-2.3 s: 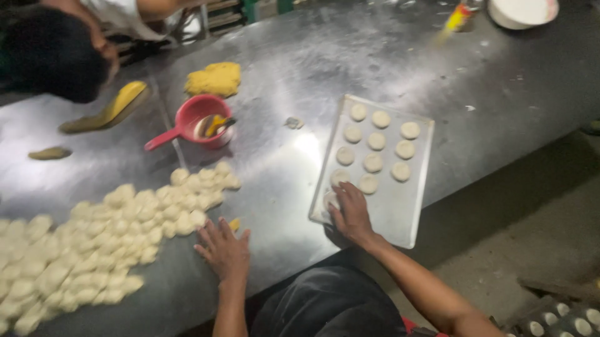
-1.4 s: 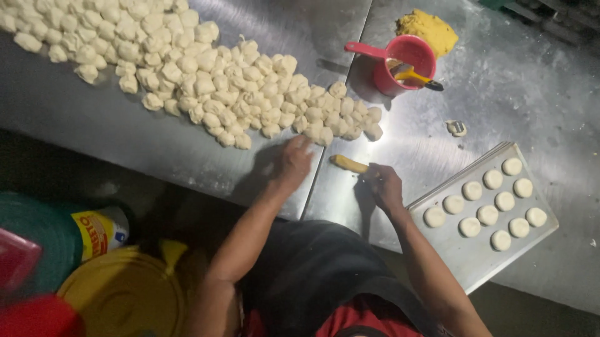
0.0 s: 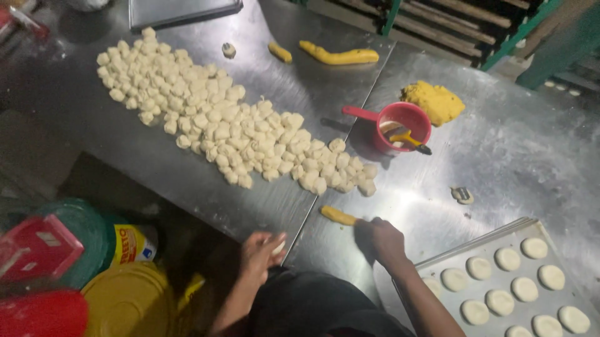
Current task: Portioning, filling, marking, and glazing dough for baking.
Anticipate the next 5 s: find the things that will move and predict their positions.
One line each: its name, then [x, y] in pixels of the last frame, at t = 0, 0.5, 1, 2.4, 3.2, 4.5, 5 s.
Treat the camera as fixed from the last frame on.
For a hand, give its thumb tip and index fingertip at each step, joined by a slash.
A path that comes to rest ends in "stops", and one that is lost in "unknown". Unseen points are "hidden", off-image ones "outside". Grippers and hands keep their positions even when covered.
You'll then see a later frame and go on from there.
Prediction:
white dough piece: [278, 247] [287, 220] [313, 197] [368, 258] [363, 261] [500, 325] outside
small pinch of yellow filling: hidden [359, 230] [302, 216] hidden hidden hidden hidden
left hand: [283, 238]/[273, 238] [281, 218]/[284, 210] [282, 202]/[286, 197] [365, 263]/[369, 252] [291, 231]/[294, 217] [393, 277]/[394, 268] [344, 268]/[342, 259]
right hand: [359, 228]/[358, 219] [355, 230]/[360, 217] [300, 226]/[308, 210] [371, 275]/[370, 262] [355, 256]/[361, 256] [495, 333]/[520, 333] [402, 255]/[407, 245]

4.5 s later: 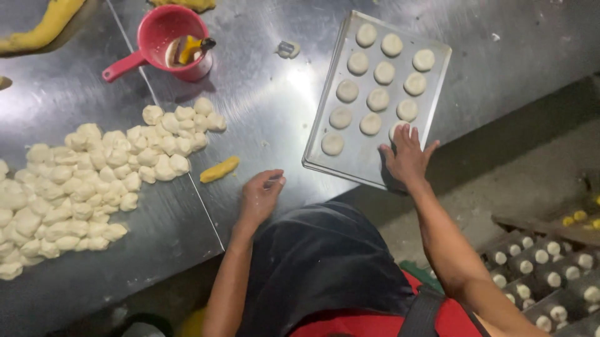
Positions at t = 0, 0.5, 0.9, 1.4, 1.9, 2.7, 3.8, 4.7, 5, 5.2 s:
white dough piece: [398, 132] [410, 141] stops
white dough piece: hidden hidden hidden [36, 251] outside outside [159, 195] [214, 205] [209, 207] [221, 201]
white dough piece: hidden hidden hidden hidden hidden hidden hidden [127, 185] [93, 186] [43, 226]
left hand: [282, 179]/[279, 171] [244, 209]/[240, 203] [195, 255]/[194, 250] [85, 230]/[79, 236] [70, 237]/[54, 241] [16, 312]/outside [217, 172]/[217, 165] [144, 178]/[133, 175] [102, 187]/[93, 183] [46, 229]/[37, 225]
right hand: [386, 145]/[400, 129] [279, 155]/[273, 145] [219, 174]/[216, 171] [251, 174]/[255, 170] [215, 186]/[212, 183] [176, 165]/[178, 153] [216, 189]/[192, 169] [246, 188]/[245, 185] [244, 195]/[243, 188] [245, 188]/[254, 180]

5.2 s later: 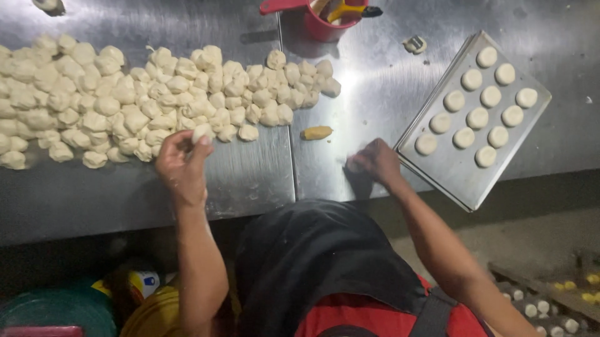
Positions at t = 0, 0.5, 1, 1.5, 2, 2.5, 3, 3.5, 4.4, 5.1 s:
short yellow filling roll: [317, 133] [317, 133] [317, 133] [317, 133] [315, 125] [298, 137] stops
white dough piece: [354, 164] [357, 160] [467, 158] [449, 169] stops
white dough piece: [202, 135] [241, 134] [326, 130] [309, 152] [258, 211] [275, 135] [313, 155] [351, 152] [336, 167] [329, 168]
left hand: [205, 138]/[196, 132] [235, 137]/[231, 128] [324, 130]/[319, 120] [313, 155]/[303, 144] [261, 215]/[247, 208] [281, 142]/[277, 133] [311, 159]/[312, 144] [352, 154]/[349, 148] [307, 160]/[302, 147] [224, 162]/[227, 157]
right hand: [353, 159]/[360, 155] [354, 144]/[374, 120] [455, 168]/[473, 156] [390, 131]/[392, 120] [333, 134]/[329, 129] [327, 147]/[327, 127] [321, 154]/[322, 146] [359, 147]/[352, 143] [346, 175]/[340, 169] [317, 142]/[328, 115]

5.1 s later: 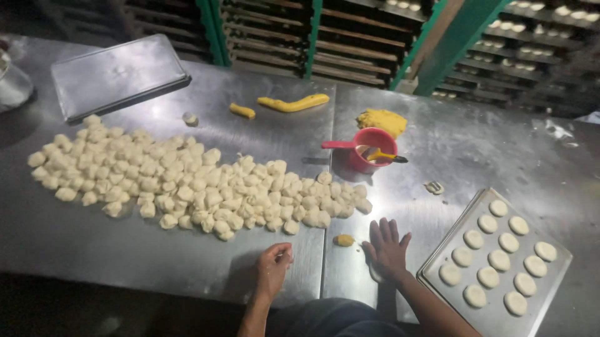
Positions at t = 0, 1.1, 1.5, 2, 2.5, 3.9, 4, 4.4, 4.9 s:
metal baking tray: [497, 266] [497, 266] [497, 266] [501, 266] [508, 254] [553, 256] stops
white dough piece: [376, 271] [537, 310] [516, 321] [533, 318] stops
left hand: [289, 251]/[291, 247] [404, 270]/[401, 264] [431, 276]/[424, 265] [433, 264]/[426, 264] [451, 273]/[437, 269] [536, 237]/[521, 204] [536, 242]/[525, 210] [533, 238]/[531, 211] [513, 246]/[509, 221]
right hand: [366, 245]/[376, 224] [519, 320]/[525, 319] [511, 325]/[519, 324] [528, 325]/[514, 323] [532, 311]/[541, 322] [535, 247]/[547, 234] [518, 257]/[531, 242] [523, 251]/[534, 239] [512, 244]/[524, 228]

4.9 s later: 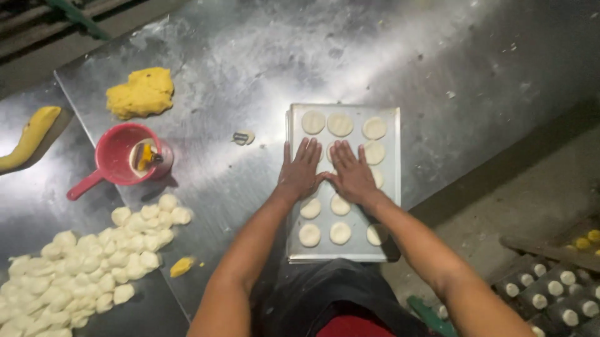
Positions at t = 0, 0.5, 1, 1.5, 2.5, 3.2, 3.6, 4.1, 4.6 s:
left hand: [326, 173]/[316, 145] [313, 171]/[310, 152] [321, 160]/[301, 140] [333, 162]/[317, 134] [291, 200]/[269, 177] [302, 211]/[282, 190] [329, 219]/[310, 190] [329, 217]/[307, 187] [361, 266]/[341, 226]
right hand: [321, 174]/[331, 145] [318, 159]/[326, 156] [327, 155]/[337, 130] [335, 160]/[348, 135] [316, 182]/[334, 154] [313, 208]/[327, 180] [344, 217]/[359, 191] [364, 214]/[380, 187] [349, 238]/[352, 207]

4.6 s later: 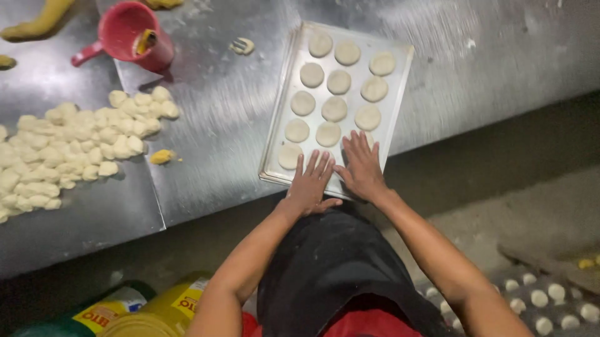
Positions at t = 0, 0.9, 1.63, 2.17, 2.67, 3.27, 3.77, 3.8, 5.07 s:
small metal marking tool: [240, 46] [240, 46] [235, 55] [284, 75] [395, 100] [420, 61] [408, 50] [407, 49] [364, 41]
left hand: [341, 196]/[330, 155] [155, 253]/[148, 247] [182, 289]/[184, 288] unknown
right hand: [336, 168]/[346, 138] [317, 107]/[332, 94] [239, 55]/[241, 45] [293, 76]/[293, 69] [400, 100]/[402, 92] [422, 67]/[424, 62] [410, 57]/[413, 48] [410, 58]/[412, 49] [369, 45]/[368, 40]

